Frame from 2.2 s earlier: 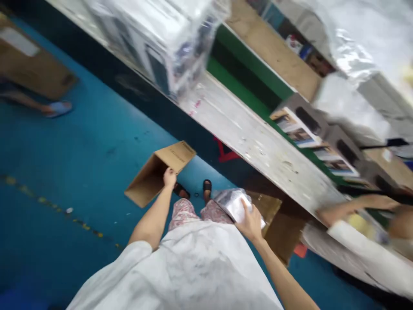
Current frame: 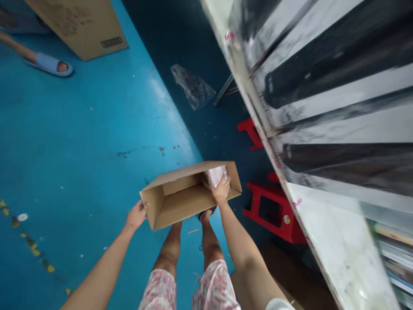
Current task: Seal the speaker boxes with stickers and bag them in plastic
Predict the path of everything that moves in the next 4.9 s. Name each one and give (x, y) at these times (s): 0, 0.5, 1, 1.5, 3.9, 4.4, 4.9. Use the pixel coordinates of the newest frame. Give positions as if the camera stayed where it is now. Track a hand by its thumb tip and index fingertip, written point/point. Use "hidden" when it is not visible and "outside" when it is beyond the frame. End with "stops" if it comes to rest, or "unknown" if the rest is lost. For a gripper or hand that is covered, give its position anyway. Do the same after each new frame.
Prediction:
pair of plastic-bagged speaker boxes: (355, 159) (355, 159) (357, 126) (399, 124) (209, 215) (196, 192) (202, 188)
left hand: (147, 205)/(148, 202) (223, 230)/(210, 214) outside unknown

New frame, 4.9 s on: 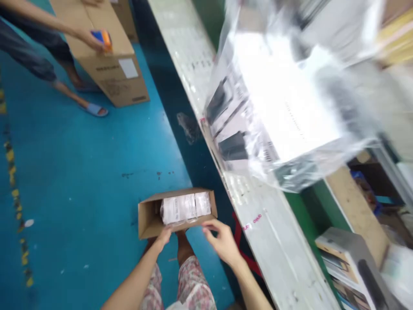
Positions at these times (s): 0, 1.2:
plastic-bagged speaker box: (265, 129) (279, 126)
left hand: (177, 225)/(176, 227) (301, 159)/(296, 140)
right hand: (208, 229)/(204, 226) (268, 127)/(275, 118)

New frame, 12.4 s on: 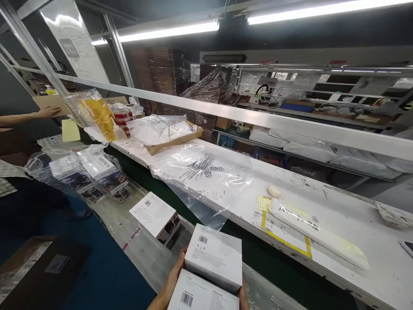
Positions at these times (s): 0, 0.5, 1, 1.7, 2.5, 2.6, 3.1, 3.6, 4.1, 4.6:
pair of white speaker boxes: (210, 277) (205, 274) (199, 272) stops
yellow sticker sheet: (266, 204) (266, 204) (266, 204) (266, 204) (256, 206) (256, 208) (242, 251) (154, 244) (138, 236) (117, 240)
long white packet with handwriting: (316, 232) (316, 232) (316, 232) (350, 244) (352, 248) stops
left hand: (183, 250)/(195, 246) (187, 246)/(192, 237) (187, 246)/(189, 244) (258, 202)/(260, 195) (252, 214)/(257, 196) (252, 214)/(255, 196) (235, 217)/(236, 202) (166, 217)/(172, 220) (146, 204)/(143, 215) (134, 204)/(130, 213)

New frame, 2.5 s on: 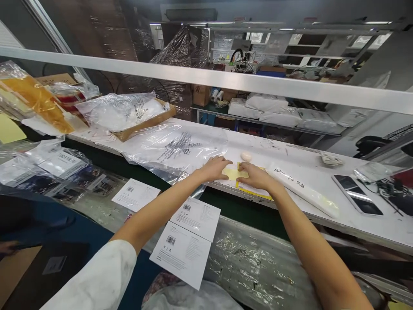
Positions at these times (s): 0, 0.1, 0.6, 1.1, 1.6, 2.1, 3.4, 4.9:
yellow sticker sheet: (232, 172) (232, 174) (218, 207) (140, 220) (123, 218) (105, 227) (112, 229) (137, 242)
left hand: (228, 179)/(232, 163) (228, 179)/(230, 164) (208, 182)/(211, 171) (147, 196)/(154, 198) (125, 190)/(125, 200) (114, 193)/(112, 202) (125, 196)/(124, 205) (151, 212)/(150, 220)
right hand: (238, 179)/(237, 172) (238, 179)/(236, 169) (207, 194)/(212, 197) (154, 195)/(150, 193) (131, 193)/(129, 193) (129, 197)/(127, 200) (129, 200)/(128, 198) (193, 215)/(193, 213)

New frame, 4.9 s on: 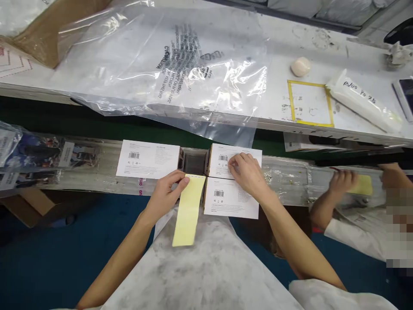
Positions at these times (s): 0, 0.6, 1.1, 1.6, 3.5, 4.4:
yellow sticker sheet: (188, 210) (202, 212) (193, 218) (190, 206) (329, 182) (294, 87)
long white packet with handwriting: (365, 102) (365, 102) (365, 102) (365, 102) (365, 102) (344, 102)
clear plastic bag with printed warning: (174, 69) (174, 69) (174, 69) (174, 69) (174, 69) (192, 82)
left hand: (189, 178)/(190, 186) (199, 182)/(202, 188) (198, 182)/(200, 190) (191, 176)/(192, 184) (320, 168)/(341, 148) (210, 36)/(201, 29)
right hand: (233, 164)/(231, 162) (205, 184)/(202, 184) (204, 187)/(200, 187) (219, 193)/(217, 195) unknown

